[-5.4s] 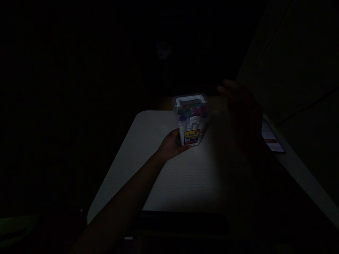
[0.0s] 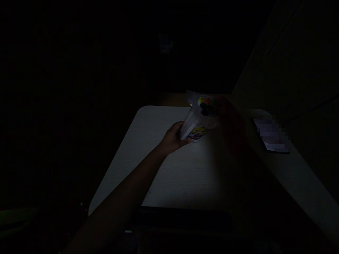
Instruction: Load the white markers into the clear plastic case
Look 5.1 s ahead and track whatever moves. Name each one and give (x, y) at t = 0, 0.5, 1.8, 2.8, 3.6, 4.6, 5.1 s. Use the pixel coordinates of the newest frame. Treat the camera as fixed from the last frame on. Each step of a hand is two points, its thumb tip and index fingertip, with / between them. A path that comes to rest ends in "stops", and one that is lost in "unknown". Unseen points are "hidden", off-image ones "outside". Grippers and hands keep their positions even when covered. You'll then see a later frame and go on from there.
clear plastic marker case: (197, 121) (198, 126) (193, 127) stops
left hand: (193, 141)/(187, 124) (190, 137)/(181, 119) (186, 135)/(177, 118) stops
right hand: (219, 109)/(210, 98) (219, 119)/(213, 113) (216, 124)/(213, 121) (217, 122)/(213, 124) (223, 120)/(222, 119) unknown

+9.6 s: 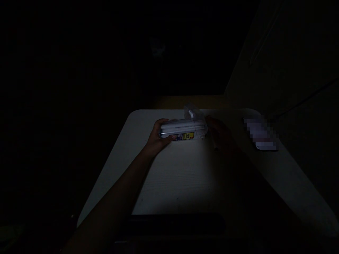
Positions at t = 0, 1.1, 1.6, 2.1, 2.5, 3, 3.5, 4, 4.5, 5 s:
white marker: hidden (193, 126) (217, 122) (226, 118) (224, 120) (221, 125) hidden hidden hidden hidden
right hand: (208, 126)/(201, 119) (207, 130)/(200, 125) (230, 124)/(223, 117) (238, 125)/(235, 122) (231, 128)/(230, 125) (224, 127)/(221, 128) (210, 127)/(204, 123) (206, 129)/(200, 128) (206, 128)/(199, 127) (214, 128)/(209, 126)

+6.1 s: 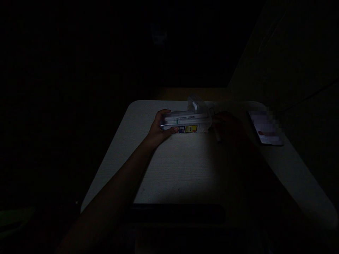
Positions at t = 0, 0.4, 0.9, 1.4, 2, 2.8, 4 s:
white marker: (199, 121) (203, 120) (224, 113) (233, 107) (230, 116) hidden hidden
right hand: (213, 123)/(209, 118) (217, 119)/(209, 116) (236, 114)/(232, 110) (246, 114)/(241, 109) (235, 120)/(234, 119) (210, 124)/(201, 120) (215, 122)/(211, 119)

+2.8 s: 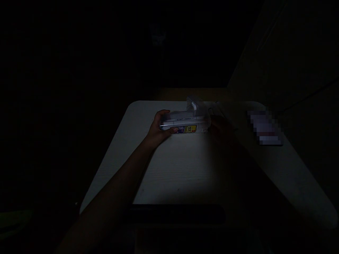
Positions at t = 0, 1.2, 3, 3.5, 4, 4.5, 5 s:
white marker: hidden (199, 122) (231, 114) (230, 115) (230, 115) hidden hidden
right hand: (209, 124)/(200, 120) (214, 123)/(210, 119) (238, 120)/(237, 119) (238, 121)/(234, 119) (232, 118)/(228, 117) (209, 125)/(201, 124) (216, 122)/(208, 120)

